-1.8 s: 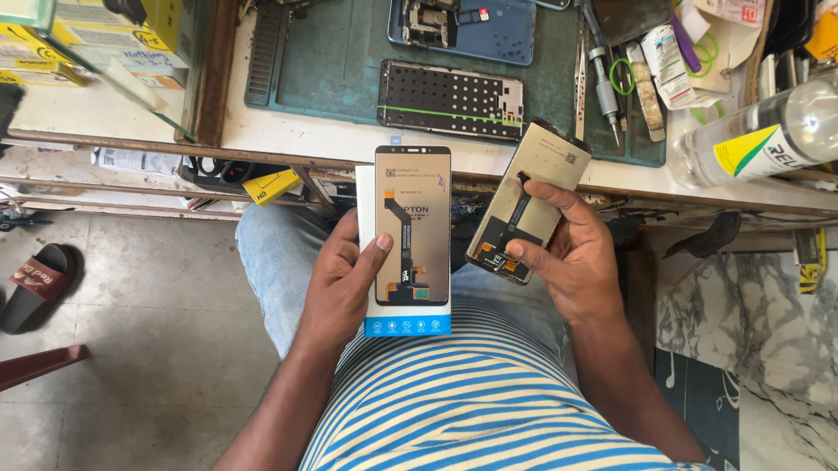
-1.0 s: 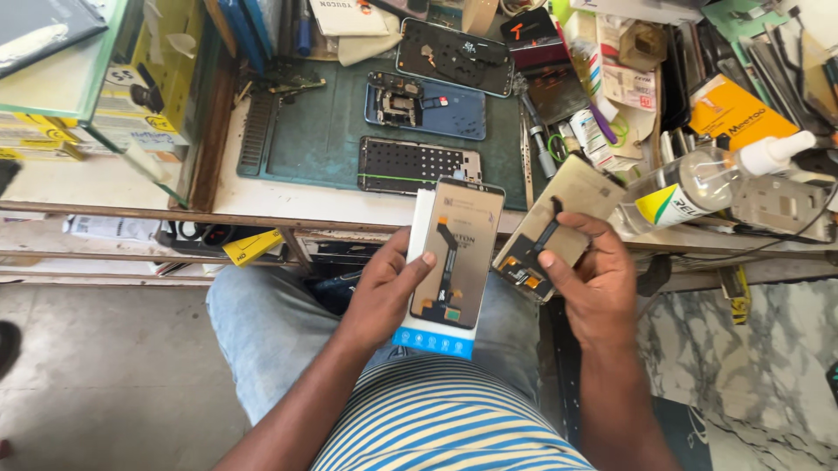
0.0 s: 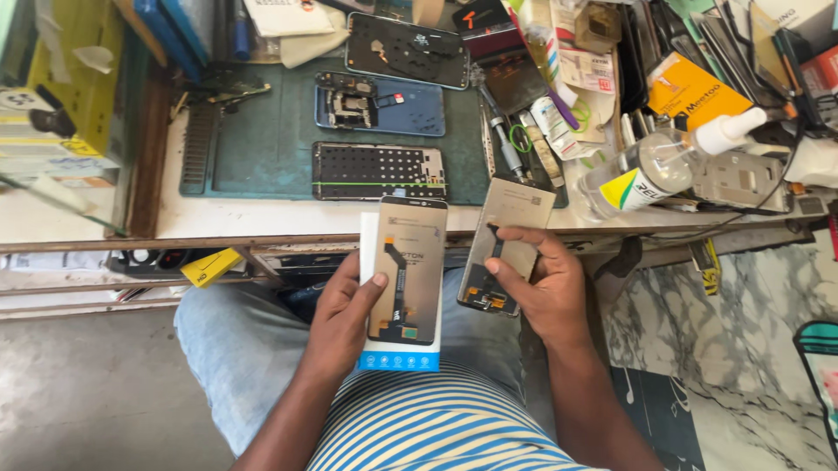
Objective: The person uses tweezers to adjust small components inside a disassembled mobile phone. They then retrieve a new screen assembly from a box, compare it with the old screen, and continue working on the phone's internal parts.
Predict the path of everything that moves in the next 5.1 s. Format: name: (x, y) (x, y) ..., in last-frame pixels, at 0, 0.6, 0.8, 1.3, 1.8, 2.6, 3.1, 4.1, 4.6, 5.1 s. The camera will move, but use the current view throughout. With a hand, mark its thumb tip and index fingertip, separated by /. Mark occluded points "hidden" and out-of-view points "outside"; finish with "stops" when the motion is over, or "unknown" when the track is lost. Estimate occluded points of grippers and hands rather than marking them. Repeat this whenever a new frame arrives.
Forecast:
left hand: (383, 277)/(391, 251) (379, 277)/(386, 250) (379, 278)/(384, 250) (378, 276)/(384, 250) (379, 275)/(384, 249) (378, 277)/(385, 253) (386, 282)/(390, 255) (387, 282)/(391, 257) (392, 281)/(395, 260) (398, 286)/(395, 258)
right hand: (492, 266)/(502, 234) (487, 268)/(500, 251) (486, 269)/(500, 256) (483, 269)/(501, 261) (488, 262)/(505, 234) (502, 267)/(498, 260) (491, 260)/(499, 247) (474, 275)/(490, 220) stops

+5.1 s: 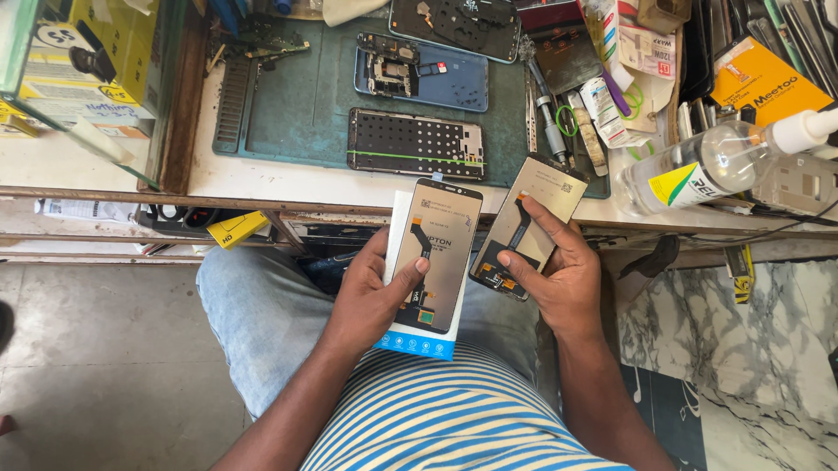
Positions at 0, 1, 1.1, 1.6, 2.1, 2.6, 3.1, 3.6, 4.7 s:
new screen assembly with Nipton print: (436, 256) (429, 246) (428, 246) (429, 245) (430, 243) (430, 243) (424, 241) (407, 231) (409, 235)
old screen assembly with flex cable: (529, 228) (524, 240) (520, 244) (498, 252) (496, 252) (495, 252) (503, 248) (525, 215) (553, 201)
white and blue Nipton screen package: (424, 275) (421, 264) (420, 264) (419, 264) (420, 262) (420, 262) (416, 259) (404, 252) (405, 255)
left hand: (424, 262)/(423, 233) (417, 256)/(419, 234) (416, 255)/(419, 234) (416, 254)/(419, 230) (418, 252)/(420, 230) (417, 253)/(420, 231) (413, 250)/(414, 227) (399, 242)/(399, 218) (400, 243)/(402, 220)
right hand: (502, 258)/(525, 202) (503, 271)/(516, 217) (501, 277)/(511, 224) (482, 288)/(486, 233) (479, 286)/(482, 232) (477, 285)/(480, 233) (498, 273)/(500, 230) (532, 274)/(530, 218) (526, 235)/(541, 193)

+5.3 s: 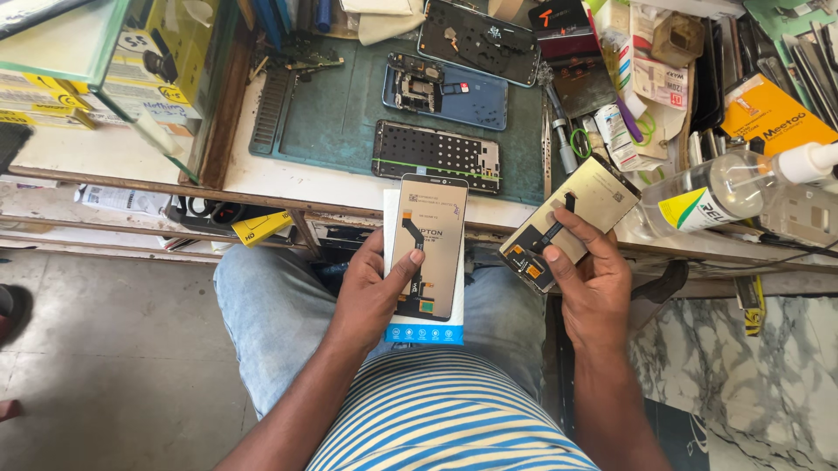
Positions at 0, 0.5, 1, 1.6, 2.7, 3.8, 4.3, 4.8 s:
old screen assembly with flex cable: (570, 224) (569, 223) (573, 223) (553, 236) (561, 236) (548, 242) stops
right hand: (545, 253)/(560, 215) (525, 268)/(560, 210) (532, 261)/(564, 207) (542, 254)/(546, 223) (534, 264)/(559, 216) stops

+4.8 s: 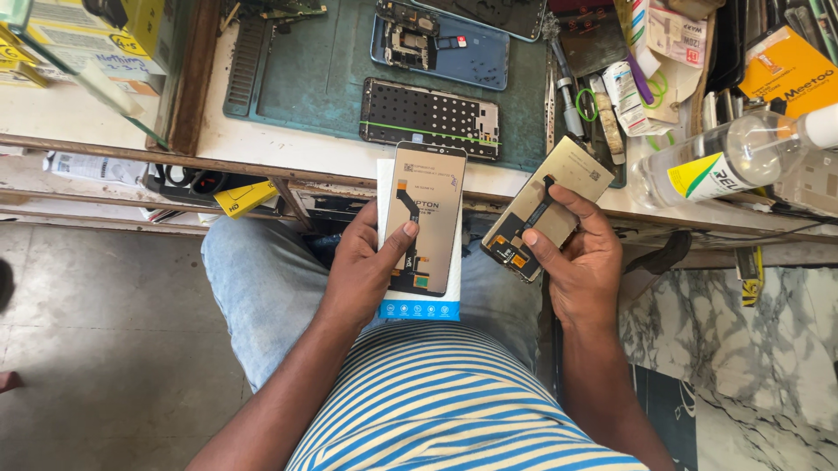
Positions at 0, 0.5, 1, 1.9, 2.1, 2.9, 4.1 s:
new screen assembly with Nipton print: (423, 218) (430, 222) (432, 225) (435, 217) (434, 212) (467, 220) (535, 218)
old screen assembly with flex cable: (547, 209) (551, 211) outside hidden hidden hidden hidden
white and blue Nipton screen package: (419, 239) (425, 241) (436, 247) (431, 237) (431, 232) (453, 236) (299, 178)
left hand: (414, 225)/(417, 203) (416, 225)/(417, 206) (423, 229)/(424, 209) (423, 220)/(425, 198) (425, 218)/(428, 192) (452, 226)/(452, 198) (297, 188)/(275, 148)
right hand: (527, 237)/(553, 191) (541, 231)/(557, 192) outside (798, 41)/(811, 30) unknown

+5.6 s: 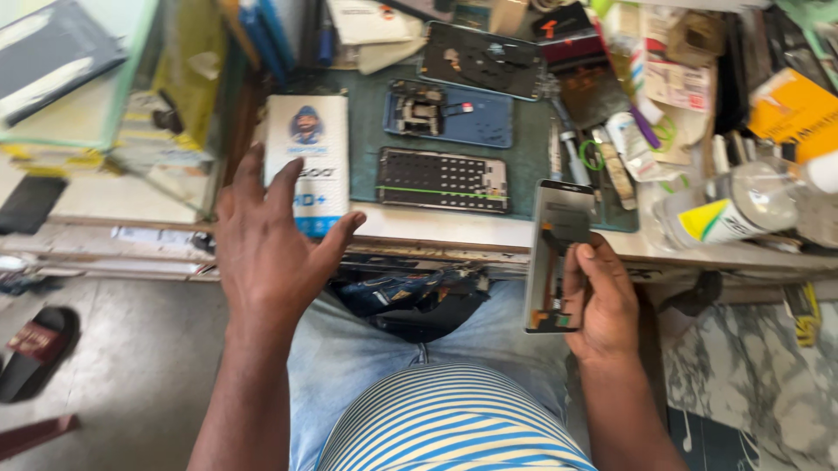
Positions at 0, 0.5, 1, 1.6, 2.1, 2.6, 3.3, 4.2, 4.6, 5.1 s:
new screen assembly with Nipton print: (559, 256) (549, 252) (573, 245) (457, 190) (387, 166) outside outside outside stops
white and blue Nipton screen package: (306, 164) (315, 158) (315, 158) (315, 158) (341, 149) outside outside outside stops
perforated metal tweezers: (555, 156) (555, 156) (555, 156) (555, 156) (555, 156) (555, 156) (555, 156) (555, 156) (558, 161) (661, 166)
black perforated phone frame: (443, 181) (443, 181) (443, 181) (443, 181) (443, 181) (443, 181) (443, 181) (443, 181) (443, 181) (431, 154)
left hand: (354, 217)/(292, 163) (345, 220)/(282, 145) (371, 224)/(330, 154) (358, 215)/(277, 137) (389, 253)/(310, 143) (386, 169)/(293, 90) (375, 159)/(317, 98) (419, 216)/(368, 140) (414, 219)/(383, 139) (417, 221)/(384, 142)
right hand: (586, 250)/(580, 239) (573, 253)/(567, 240) (594, 248)/(591, 231) (476, 187)/(471, 159) (410, 155)/(412, 125) outside outside (553, 182)/(572, 152) (553, 168)/(564, 142) (633, 173)/(649, 137)

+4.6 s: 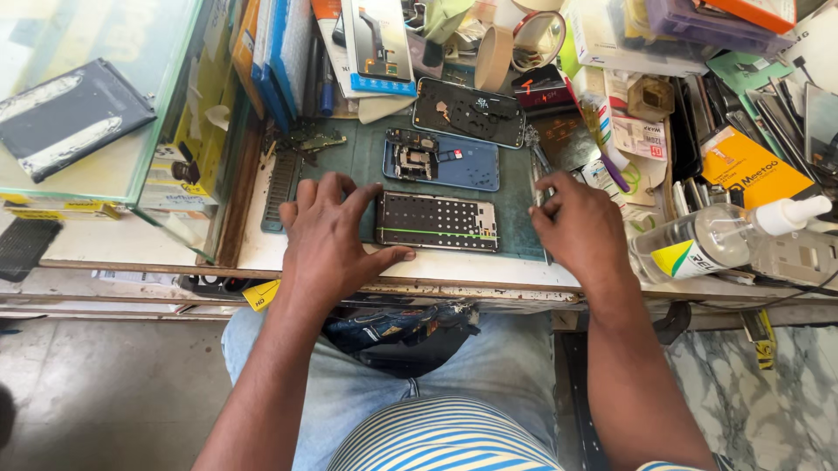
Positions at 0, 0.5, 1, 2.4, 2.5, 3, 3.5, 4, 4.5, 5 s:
perforated metal tweezers: (540, 209) (629, 218) (566, 233) (536, 252) (535, 252) (533, 251) (540, 254) (543, 248) (540, 245) (533, 243)
black perforated phone frame: (436, 222) (438, 224) (442, 237) (451, 239) stops
left hand: (407, 261)/(377, 187) (410, 263)/(378, 191) (416, 278)/(379, 206) (461, 279)/(440, 209) stops
right hand: (532, 210)/(541, 187) (603, 216)/(615, 185) (537, 236)/(537, 215) (513, 259)/(516, 246) (511, 260)/(515, 246) (513, 259)/(517, 245) (513, 257)/(520, 246) (514, 253)/(520, 244) stops

